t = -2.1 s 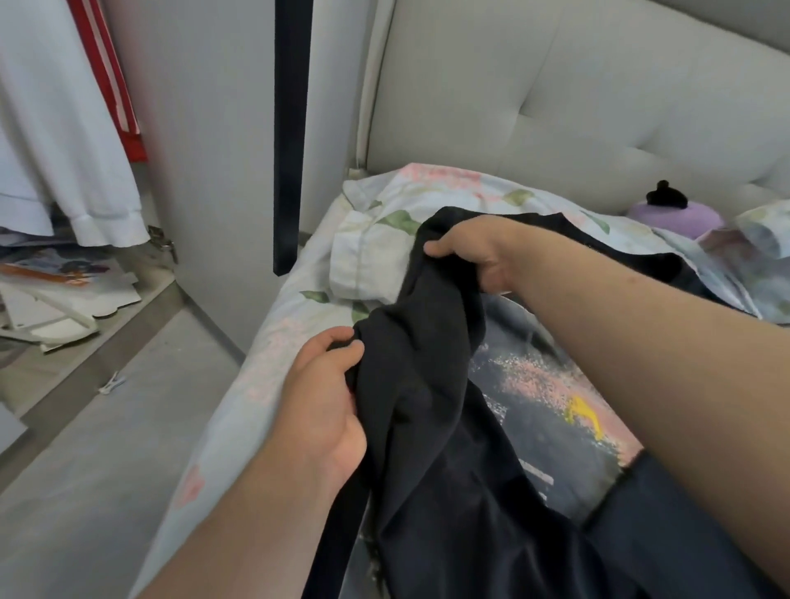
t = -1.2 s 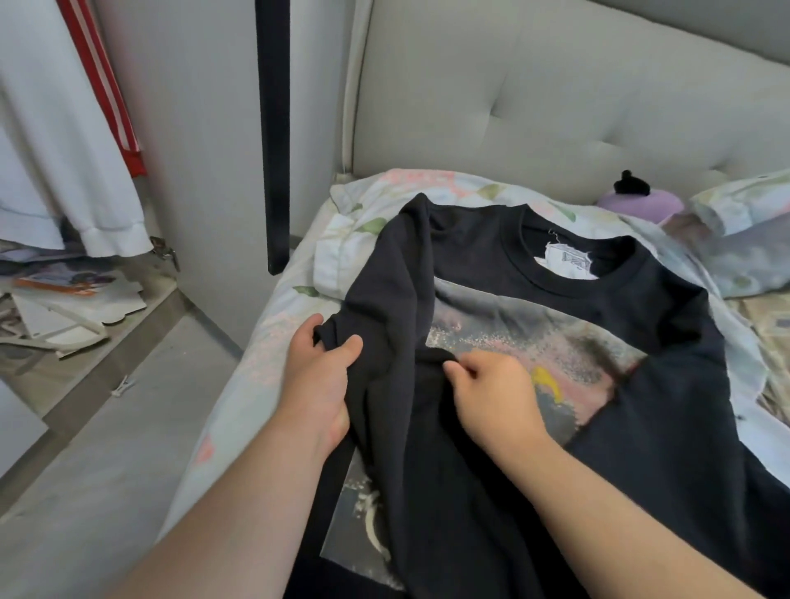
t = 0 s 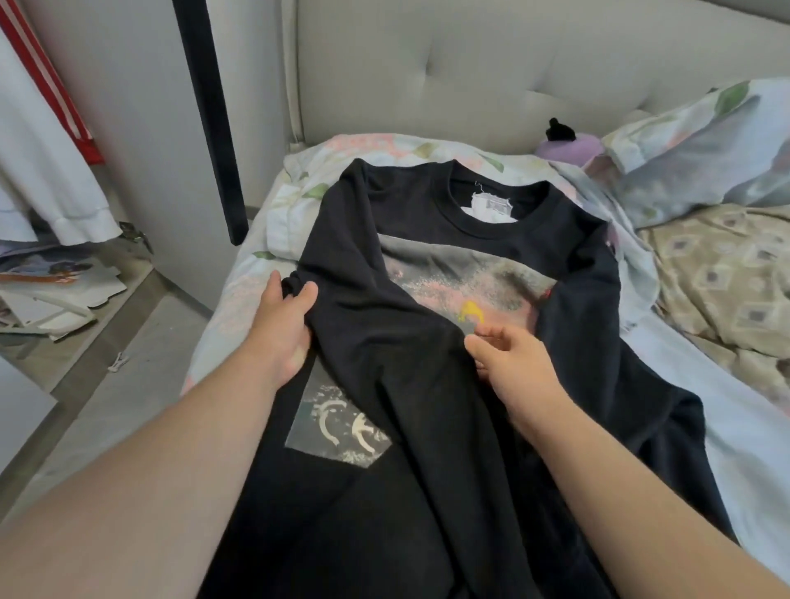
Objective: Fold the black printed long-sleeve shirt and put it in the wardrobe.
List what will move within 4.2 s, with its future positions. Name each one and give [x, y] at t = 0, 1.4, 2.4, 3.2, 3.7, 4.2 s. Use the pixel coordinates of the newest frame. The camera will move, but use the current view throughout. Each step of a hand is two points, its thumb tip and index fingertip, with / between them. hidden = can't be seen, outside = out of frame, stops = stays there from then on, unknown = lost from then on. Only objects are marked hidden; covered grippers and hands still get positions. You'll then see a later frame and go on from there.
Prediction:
black printed long-sleeve shirt: [451, 395] [488, 465] [480, 455] [475, 443] [504, 482] [516, 534]
left hand: [317, 285]/[288, 269] outside [439, 587]/[417, 596] outside/[419, 486] outside outside
right hand: [465, 340]/[469, 337] outside [635, 559]/[653, 595] outside/[487, 511] outside outside

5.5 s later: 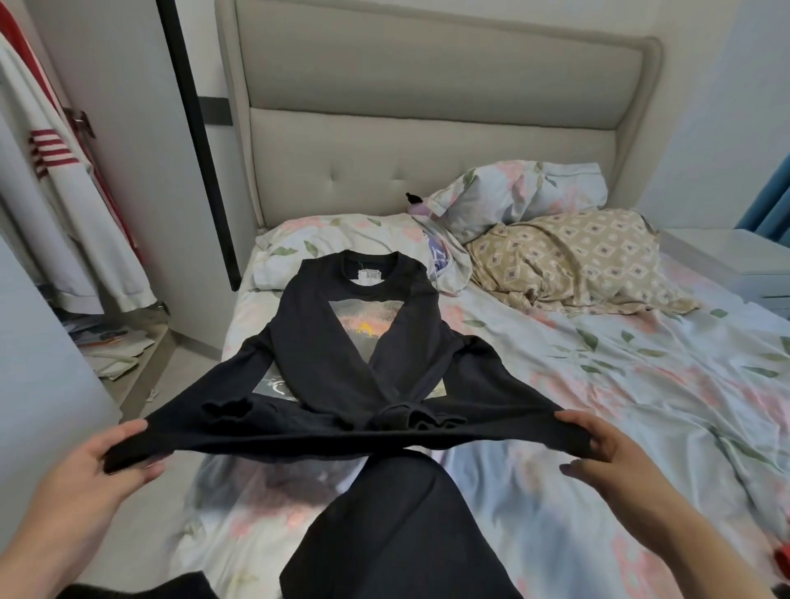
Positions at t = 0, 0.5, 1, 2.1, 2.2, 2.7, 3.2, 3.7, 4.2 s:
black printed long-sleeve shirt: [362, 377] [355, 405] [355, 377] [356, 374] [355, 377] [356, 375] [359, 377] [358, 378] [350, 382]
right hand: [567, 472]/[550, 420] [614, 477]/[601, 445] [554, 380]/[542, 370] [399, 404]/[399, 377] [399, 407]/[401, 378] [398, 401]/[400, 374] [418, 303]/[412, 303] [407, 291]/[405, 293] [431, 320]/[429, 314]

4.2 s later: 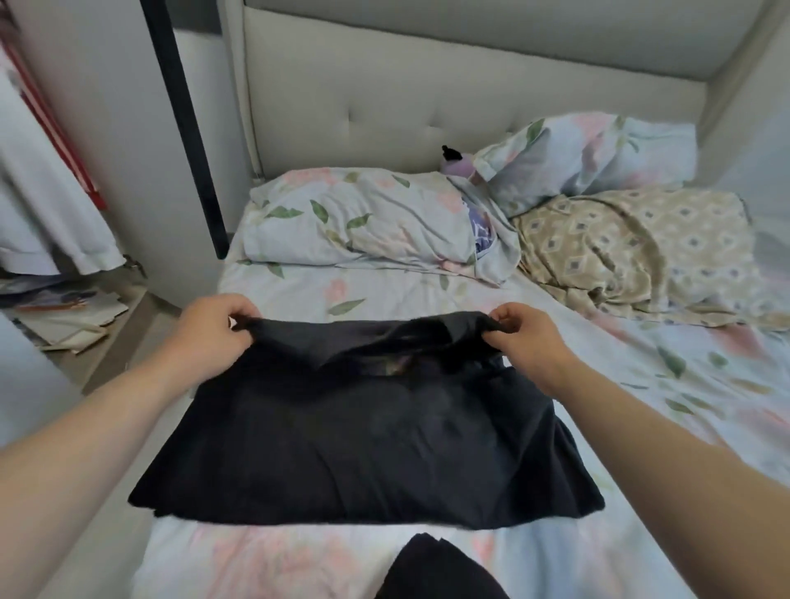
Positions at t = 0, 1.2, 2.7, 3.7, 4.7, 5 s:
black printed long-sleeve shirt: [370, 426] [370, 441] [345, 424] [257, 435] [270, 434] [272, 432]
left hand: [246, 335]/[263, 328] [306, 457]/[273, 393] [361, 362]/[384, 368] [261, 423]/[258, 415] [262, 422]/[264, 383] [260, 409]/[260, 373]
right hand: [487, 338]/[487, 332] [445, 453]/[466, 407] [418, 370]/[412, 339] [282, 389]/[275, 376] [324, 401]/[321, 378] [299, 414]/[319, 375]

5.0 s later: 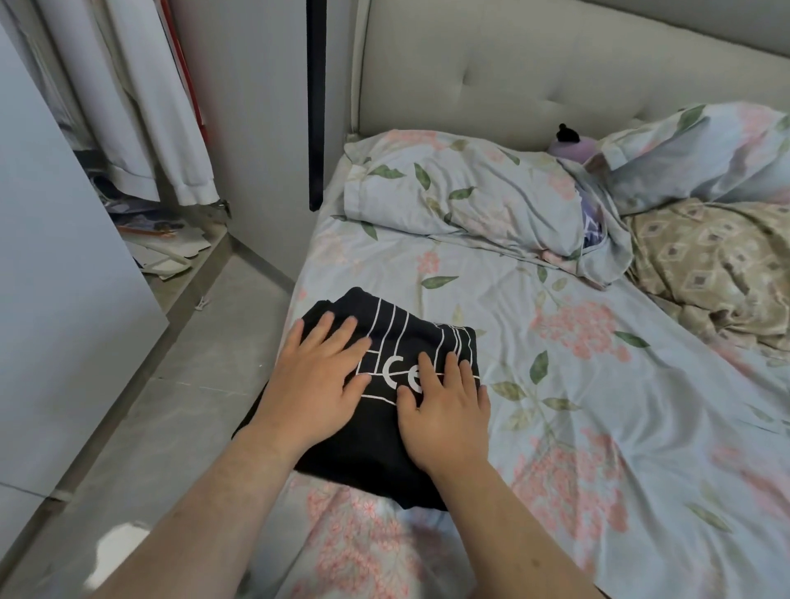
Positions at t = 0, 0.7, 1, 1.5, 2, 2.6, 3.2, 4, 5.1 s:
black printed long-sleeve shirt: [374, 395] [371, 396] [374, 400] [371, 398] [366, 392] [366, 417] [373, 405] [318, 446] [339, 457]
left hand: [370, 371]/[368, 334] [365, 371]/[333, 328] [335, 367]/[290, 366] [327, 358]/[304, 373] [289, 327]/[311, 338] [303, 316]/[329, 343] [402, 333]/[388, 273] [283, 381]/[290, 401] [281, 455]/[291, 431]
right hand: [404, 383]/[423, 347] [397, 389]/[421, 354] [429, 372]/[460, 400] [413, 398]/[421, 370] [429, 401]/[423, 347] [433, 414]/[412, 362] [430, 382]/[432, 350] [399, 367]/[395, 390] [390, 388]/[373, 408]

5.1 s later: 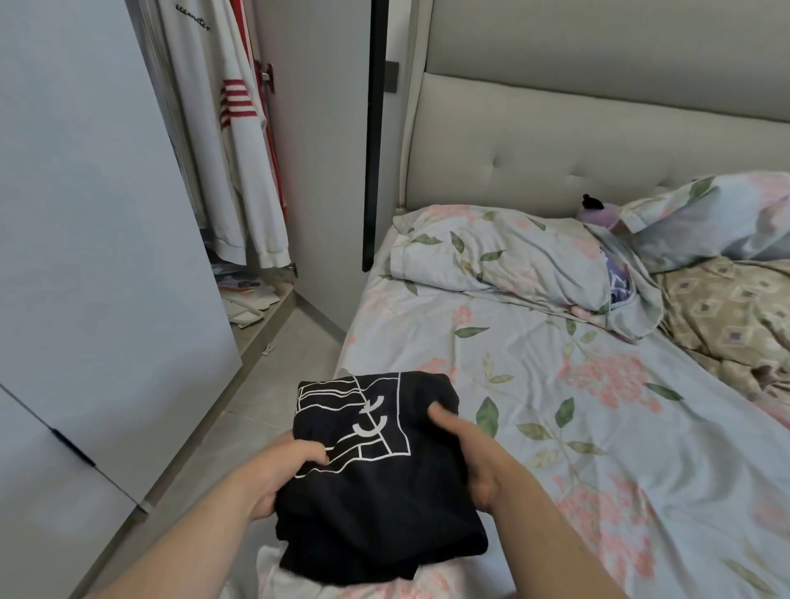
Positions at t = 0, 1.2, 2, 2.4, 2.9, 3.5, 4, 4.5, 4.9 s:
black printed long-sleeve shirt: [377, 472] [371, 381] [304, 198] outside outside outside outside outside outside
left hand: [330, 465]/[339, 447] [344, 384]/[341, 348] [269, 207]/[271, 189] outside outside outside outside outside outside
right hand: [420, 415]/[406, 433] [417, 373]/[416, 370] [369, 210]/[380, 223] outside outside outside outside outside outside

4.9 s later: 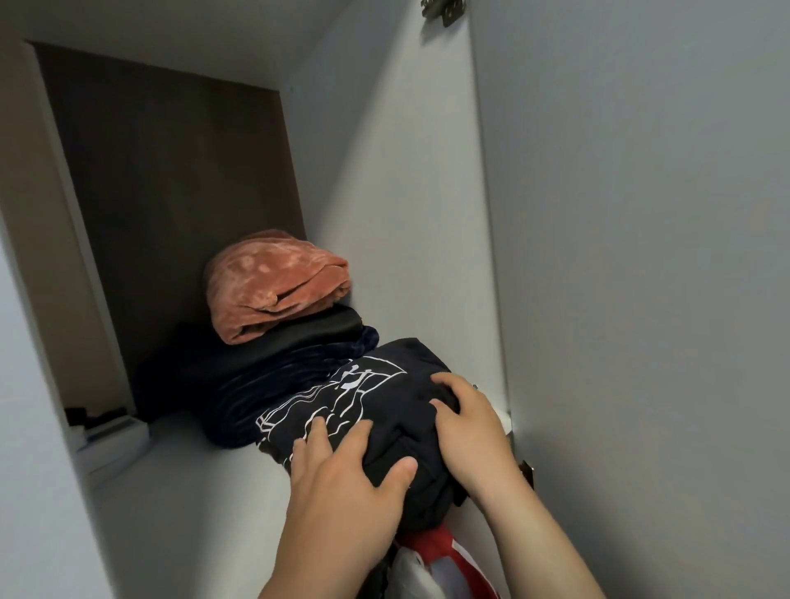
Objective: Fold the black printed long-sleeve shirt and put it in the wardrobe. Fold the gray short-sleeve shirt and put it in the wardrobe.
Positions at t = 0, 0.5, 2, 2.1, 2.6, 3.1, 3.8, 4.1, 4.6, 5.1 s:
black printed long-sleeve shirt: [377, 420] [379, 415] [389, 422] [391, 423] [338, 425] [338, 425] hidden hidden hidden hidden
left hand: [410, 451]/[367, 408] [366, 385]/[351, 400] [417, 363]/[395, 362] [420, 365]/[396, 362] [535, 434]/[528, 405] outside unknown
right hand: [432, 399]/[424, 374] [442, 358]/[429, 367] [440, 413]/[453, 388] [454, 423]/[458, 407] [589, 576]/[603, 501] unknown

